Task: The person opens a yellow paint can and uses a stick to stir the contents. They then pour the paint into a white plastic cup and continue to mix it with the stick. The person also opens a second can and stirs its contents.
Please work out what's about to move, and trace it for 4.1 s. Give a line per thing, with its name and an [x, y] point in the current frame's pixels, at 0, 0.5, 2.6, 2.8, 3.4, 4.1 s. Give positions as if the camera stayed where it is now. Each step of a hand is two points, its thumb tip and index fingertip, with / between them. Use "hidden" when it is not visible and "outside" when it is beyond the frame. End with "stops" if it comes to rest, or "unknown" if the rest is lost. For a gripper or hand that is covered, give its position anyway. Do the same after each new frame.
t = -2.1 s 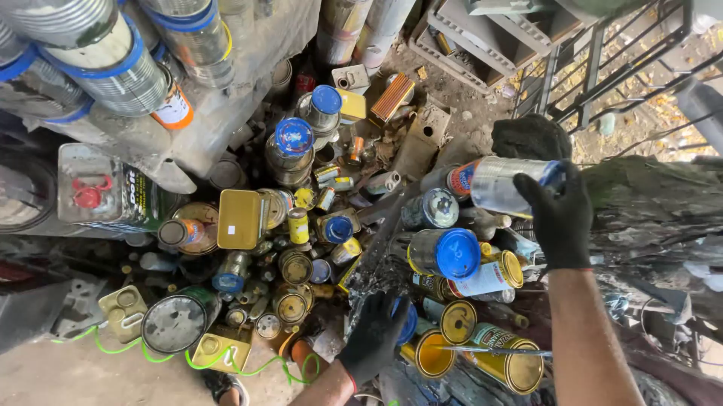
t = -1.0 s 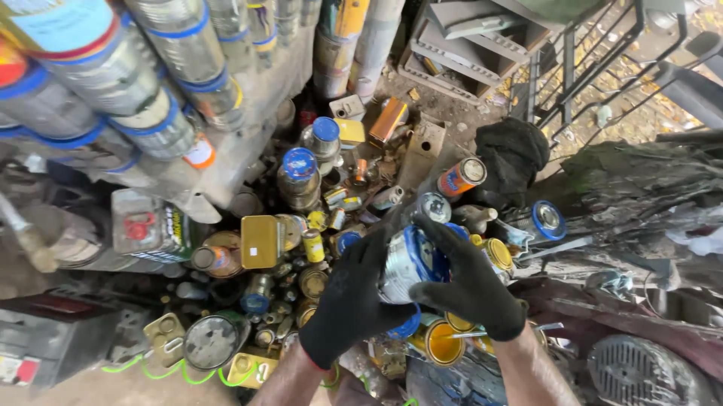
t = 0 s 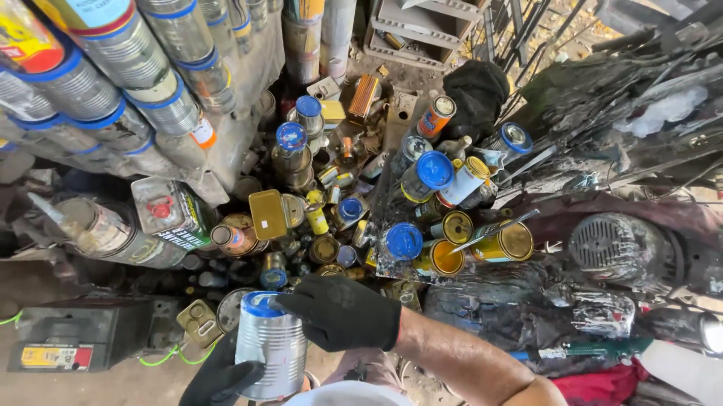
silver tin can with white interior: [271, 350] [232, 399] [350, 234] [359, 232] [308, 269] [408, 194]
paint-stained blue plastic lid: [265, 303] [259, 284] [447, 88] stops
silver tin can with blue lid: [401, 242] [401, 242] [401, 242] [401, 242] [383, 225] [427, 114]
left hand: [258, 364]/[265, 318] outside/[244, 325] [363, 329]/[330, 281] [356, 288]/[324, 244] [321, 321]/[294, 272] [393, 261]/[368, 213]
right hand: [309, 326]/[278, 299] [305, 277]/[282, 249] [465, 112]/[467, 110] [450, 146]/[451, 136] [398, 241]/[393, 194] [418, 116]/[436, 87]

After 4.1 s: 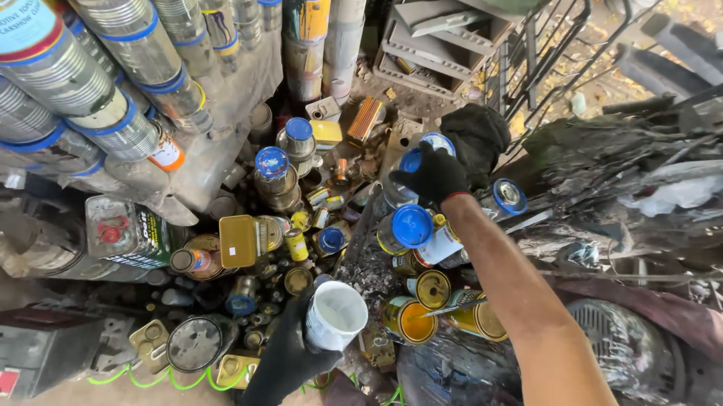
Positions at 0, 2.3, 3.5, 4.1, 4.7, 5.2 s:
silver tin can with white interior: [334, 317] hidden [369, 293] stops
green and black rectangular thinner can: [128, 232] [117, 244] outside outside outside [333, 370]
red plastic cap: [110, 233] hidden outside outside [381, 403] hidden
right hand: [395, 178]/[419, 147] [125, 238]/[129, 227] outside outside/[333, 399] outside/[394, 384] [429, 380]/[426, 358]

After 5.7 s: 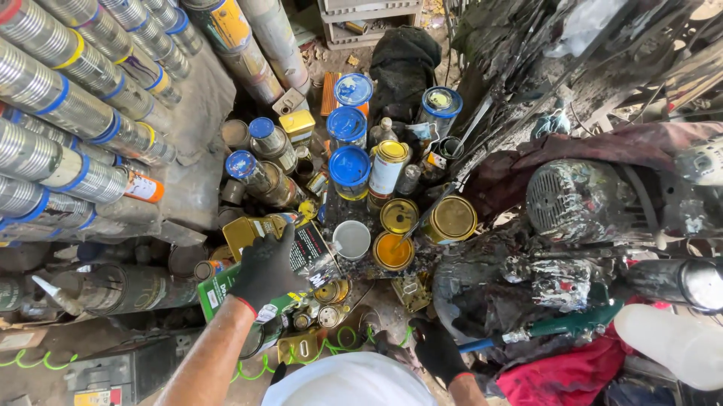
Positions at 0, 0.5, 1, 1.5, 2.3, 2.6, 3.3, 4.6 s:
green and black rectangular thinner can: [271, 274] [267, 269] [269, 272] [268, 273] [267, 277] [269, 278] [275, 279] [222, 386]
left hand: [303, 288]/[289, 222] [302, 280]/[298, 217] [301, 284]/[296, 219] [301, 285]/[294, 222] [300, 289]/[289, 226] [302, 290]/[290, 226] [307, 292]/[296, 227] outside/[190, 345]
right hand: [421, 338]/[411, 322] [423, 330]/[416, 307] [422, 327]/[416, 306] [417, 326]/[413, 304] [411, 323]/[408, 302] [404, 320]/[401, 298] [399, 318]/[399, 294] [290, 340]/[279, 324]

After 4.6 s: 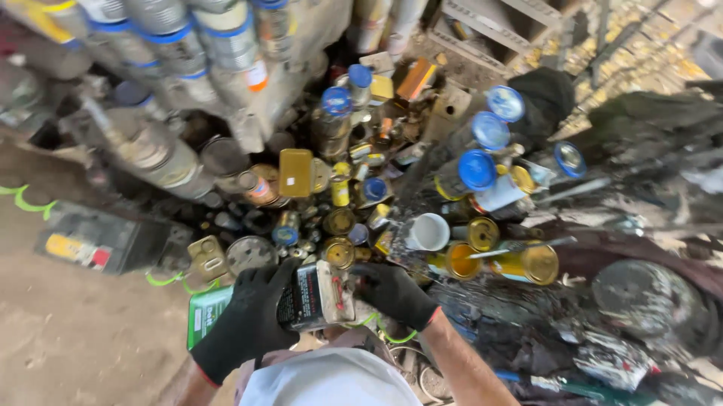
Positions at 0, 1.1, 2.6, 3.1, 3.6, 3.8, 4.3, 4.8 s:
green and black rectangular thinner can: [282, 304] [152, 328] [192, 141] [208, 143] stops
red plastic cap: hidden [208, 279] hidden [200, 132] stops
left hand: [291, 333]/[293, 256] [152, 357]/[113, 286] unknown
right hand: [359, 294]/[352, 274] [208, 287]/[219, 273] [161, 141]/[217, 109] [195, 183]/[212, 161] [481, 274]/[493, 267] [541, 260]/[551, 254] [591, 222]/[603, 218] [610, 176]/[615, 183]

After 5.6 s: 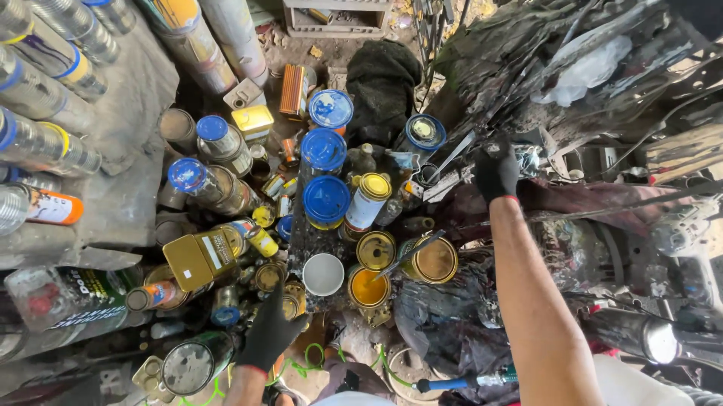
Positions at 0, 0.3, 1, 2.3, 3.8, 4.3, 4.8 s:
white-labelled can with yellow lid: [367, 201] [367, 201] [368, 203] [304, 313] [233, 321] [237, 307] [241, 295]
left hand: [306, 317]/[279, 282] [320, 302]/[296, 262] [314, 311]/[287, 275] [320, 339]/[297, 300] unknown
right hand: [477, 150]/[499, 136] [461, 170]/[490, 152] [363, 170]/[374, 160] [306, 337]/[295, 288] [236, 334]/[239, 305] [218, 342]/[223, 324] [345, 256]/[361, 246]

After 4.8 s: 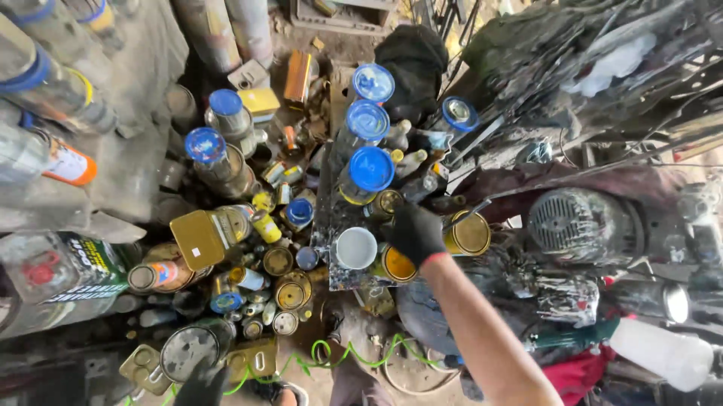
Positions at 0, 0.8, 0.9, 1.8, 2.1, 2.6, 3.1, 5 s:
dark-stained gold can lid: [392, 217] [393, 211] [392, 209] [360, 126] stops
right hand: [377, 223]/[391, 214] [375, 223]/[398, 206] [378, 223]/[399, 211] [371, 154]/[381, 142] [394, 208]/[396, 193] [403, 217]/[412, 209] [394, 238]/[410, 217] [419, 177]/[424, 163]

